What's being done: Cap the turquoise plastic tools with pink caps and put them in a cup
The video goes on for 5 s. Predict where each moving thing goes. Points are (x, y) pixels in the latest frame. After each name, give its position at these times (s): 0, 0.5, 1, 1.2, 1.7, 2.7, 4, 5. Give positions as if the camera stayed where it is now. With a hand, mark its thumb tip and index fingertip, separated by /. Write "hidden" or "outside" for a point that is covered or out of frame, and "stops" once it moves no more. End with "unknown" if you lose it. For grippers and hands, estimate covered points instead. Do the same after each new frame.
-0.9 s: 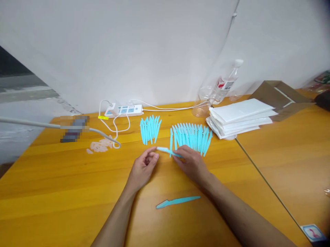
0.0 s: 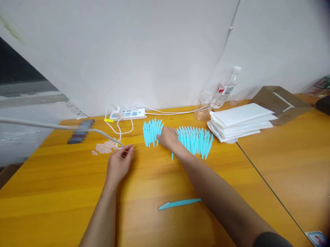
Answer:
turquoise plastic tool: (161, 132) (167, 132) (169, 156) (169, 156) (170, 156) (195, 143) hidden hidden
pale pink cap: hidden hidden (150, 157) (151, 155) (160, 158) hidden hidden hidden
turquoise plastic tool: hidden hidden hidden hidden hidden hidden (159, 128) (165, 154)
pale pink cap: hidden hidden hidden hidden hidden hidden (138, 154) (144, 148)
left hand: (133, 148)/(133, 146) (131, 144)/(130, 142) (149, 155)/(149, 152) (149, 155)/(149, 151) (157, 158)/(158, 163) (155, 155)/(153, 149) (138, 151)/(137, 149) (141, 154)/(142, 152)
right hand: (160, 134)/(163, 134) (169, 139)/(169, 140) (174, 159)/(169, 157) (174, 159)/(169, 155) (175, 160)/(170, 156) (198, 140)/(198, 141) (159, 135)/(161, 133) (177, 155)/(177, 161)

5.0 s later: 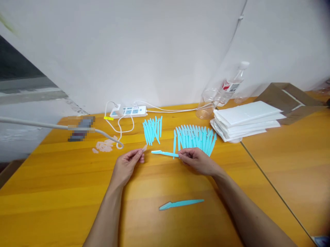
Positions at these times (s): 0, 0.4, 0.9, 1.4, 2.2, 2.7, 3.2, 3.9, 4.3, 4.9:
turquoise plastic tool: (166, 154) (165, 155) (172, 146) (187, 147) (181, 141) hidden hidden hidden hidden hidden
pale pink cap: (145, 148) (151, 156) (163, 140) (179, 140) hidden hidden hidden hidden hidden hidden
turquoise plastic tool: (161, 126) (161, 126) (161, 126) (161, 126) (161, 126) (161, 126) (161, 127) (171, 154) (171, 155) (201, 139)
pale pink cap: hidden hidden hidden hidden hidden hidden hidden (156, 154) (160, 156) (196, 134)
left hand: (142, 153)/(143, 151) (149, 157)/(150, 158) (153, 156)/(152, 145) (155, 156)/(155, 149) (156, 157)/(157, 152) (143, 153)/(145, 149) (112, 151)/(111, 149) (155, 156)/(154, 152) (157, 156)/(159, 156) (160, 154)/(158, 147)
right hand: (179, 156)/(179, 161) (179, 157)/(179, 162) (185, 152)/(185, 156) (192, 145)/(199, 156) (184, 140)/(187, 143) (163, 127)/(166, 124) (161, 126)/(163, 128) (177, 158)/(171, 152) (177, 159)/(171, 154) (199, 140)/(201, 140)

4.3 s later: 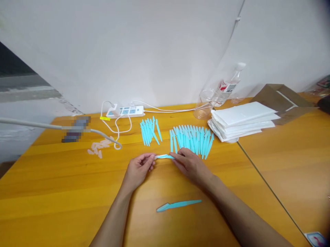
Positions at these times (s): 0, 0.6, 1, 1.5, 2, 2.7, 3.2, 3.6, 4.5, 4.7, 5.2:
turquoise plastic tool: (168, 156) (199, 140) (181, 144) hidden hidden hidden hidden hidden hidden hidden hidden
pale pink cap: (157, 157) (193, 134) hidden hidden hidden hidden hidden hidden hidden hidden hidden
turquoise plastic tool: (159, 130) (159, 130) (159, 130) (160, 128) (170, 155) (173, 157) (170, 160) (169, 161) (196, 144) (194, 148) hidden
pale pink cap: hidden hidden hidden hidden hidden hidden (152, 159) (151, 159) (191, 135) hidden hidden
left hand: (155, 157)/(156, 157) (158, 155)/(156, 148) (157, 156)/(157, 151) (100, 155)/(99, 153) (118, 157)/(117, 159) (166, 175)/(169, 173) (150, 156)/(149, 154) (147, 159)/(148, 156) (153, 156)/(153, 153) (155, 158)/(156, 155) (141, 154)/(141, 154)
right hand: (175, 160)/(169, 155) (196, 141)/(199, 140) (178, 135)/(181, 136) (160, 130)/(162, 128) (178, 158)/(179, 159) (180, 162)/(181, 163) (178, 164)/(180, 165) (178, 164)/(180, 165) (196, 141)/(197, 145) (195, 143)/(196, 148) (155, 136)/(158, 136)

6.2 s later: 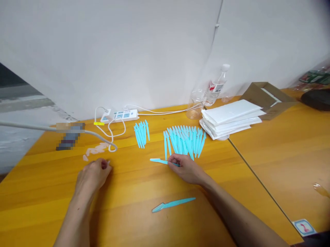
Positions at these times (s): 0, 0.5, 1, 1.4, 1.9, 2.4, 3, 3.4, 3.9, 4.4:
turquoise plastic tool: (164, 162) (165, 160) (164, 160) (165, 162) (181, 149) hidden hidden hidden hidden hidden
pale pink cap: hidden (146, 156) (148, 157) (157, 161) hidden hidden hidden hidden hidden hidden
turquoise plastic tool: (147, 130) (147, 130) (147, 130) (147, 130) (147, 130) (148, 130) (151, 126) (163, 156) (163, 158) (163, 160)
pale pink cap: hidden hidden hidden hidden hidden hidden hidden (137, 157) (149, 159) (148, 160)
left hand: (110, 165)/(107, 166) (143, 155)/(141, 154) (146, 157)/(144, 157) (153, 160)/(152, 157) (153, 160)/(153, 157) (94, 156)/(94, 154) (113, 160)/(111, 160) (135, 159)/(136, 159) (148, 162)/(150, 159) (145, 163)/(148, 159)
right hand: (170, 164)/(171, 167) (170, 162)/(170, 166) (169, 161)/(169, 165) (169, 160)/(170, 165) (184, 146)/(186, 153) (149, 133)/(152, 132) (154, 133)/(156, 133) (172, 161)/(173, 166) stops

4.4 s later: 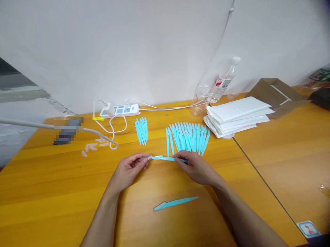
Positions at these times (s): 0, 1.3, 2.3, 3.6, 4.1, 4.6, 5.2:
turquoise plastic tool: hidden hidden (164, 151) (178, 149) hidden hidden hidden
turquoise plastic tool: hidden hidden (146, 128) (146, 128) (146, 128) (147, 127) (153, 143)
left hand: (147, 161)/(150, 157) (122, 147)/(122, 144) (144, 152)/(146, 150) (145, 151)/(139, 142) (121, 148)/(120, 145) unknown
right hand: (177, 160)/(174, 165) (151, 136)/(155, 135) (173, 154)/(172, 156) (176, 147)/(176, 149) (149, 132)/(153, 132) (149, 133)/(152, 132) (162, 142)/(161, 146)

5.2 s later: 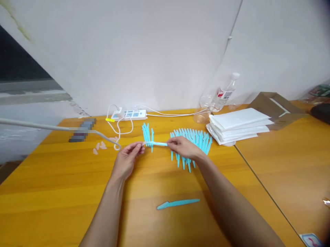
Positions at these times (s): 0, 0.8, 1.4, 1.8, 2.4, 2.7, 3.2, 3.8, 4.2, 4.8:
turquoise plastic tool: (159, 144) (166, 149) (183, 151) hidden hidden hidden hidden hidden hidden hidden
pale pink cap: (144, 143) (152, 151) hidden hidden hidden hidden hidden hidden hidden hidden
turquoise plastic tool: (152, 139) (152, 139) (152, 139) (152, 139) (157, 138) (164, 151) (164, 152) (165, 156) (181, 152) hidden
pale pink cap: hidden hidden hidden hidden hidden (148, 150) (150, 154) (155, 155) hidden hidden
left hand: (142, 147)/(142, 145) (150, 153)/(151, 152) (152, 153)/(146, 142) (139, 149)/(138, 145) (118, 147)/(118, 149) (144, 151)/(145, 151) (146, 153)/(146, 154) (152, 155)/(153, 155) (149, 155)/(146, 147) (116, 140)/(116, 139)
right hand: (167, 144)/(166, 148) (177, 149)/(176, 154) (182, 150)/(184, 157) (165, 142)/(171, 146) (160, 144)/(160, 144) (174, 152)/(172, 155) (175, 153)/(174, 157) (172, 158)/(172, 164) (183, 151)/(184, 152) (149, 139)/(152, 138)

